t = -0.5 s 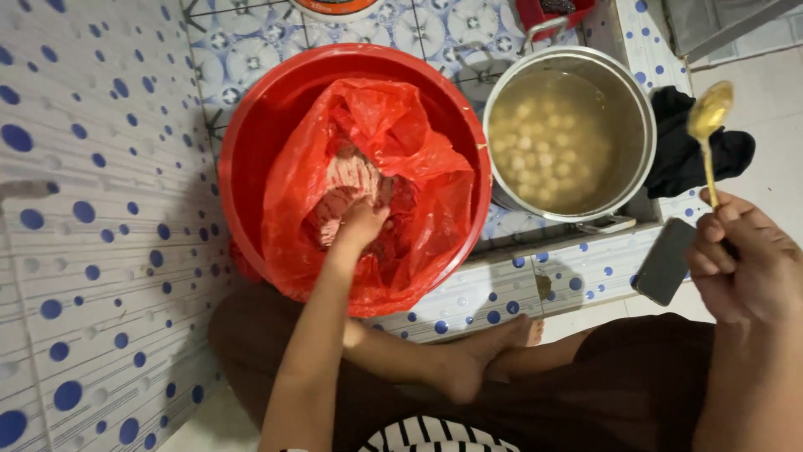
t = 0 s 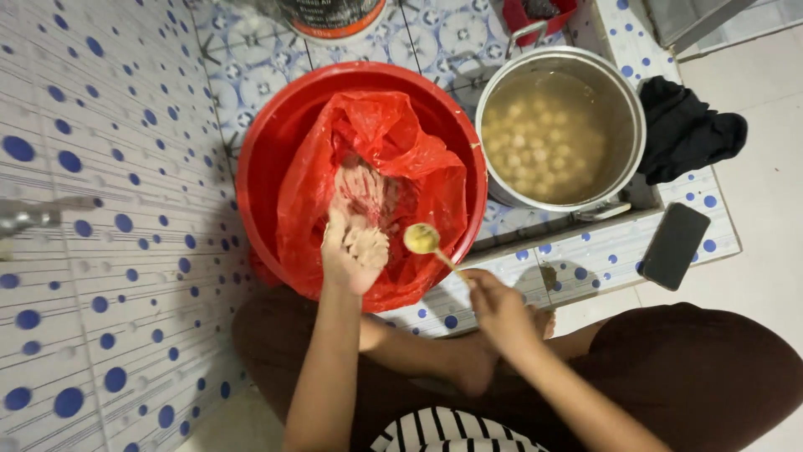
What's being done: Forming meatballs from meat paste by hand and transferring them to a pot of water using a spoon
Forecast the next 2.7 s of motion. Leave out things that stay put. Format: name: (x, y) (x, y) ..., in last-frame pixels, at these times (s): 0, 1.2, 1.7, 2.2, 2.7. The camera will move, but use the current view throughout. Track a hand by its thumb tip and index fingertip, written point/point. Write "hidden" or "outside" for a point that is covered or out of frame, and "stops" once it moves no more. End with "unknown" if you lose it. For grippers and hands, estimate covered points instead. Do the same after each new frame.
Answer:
gold metal spoon: (439, 254) (401, 234) (378, 291) (379, 277) (402, 227)
handful of meat paste: (364, 245) (356, 240) (354, 245) (357, 241) (382, 211)
left hand: (330, 200)/(342, 243) (299, 223)/(355, 205) (292, 228)/(352, 201) (301, 224)/(354, 202) (381, 260)/(394, 226)
right hand: (473, 287)/(461, 277) (438, 281)/(424, 257) (420, 324)/(402, 308) (419, 307)/(403, 291) (434, 250)/(424, 244)

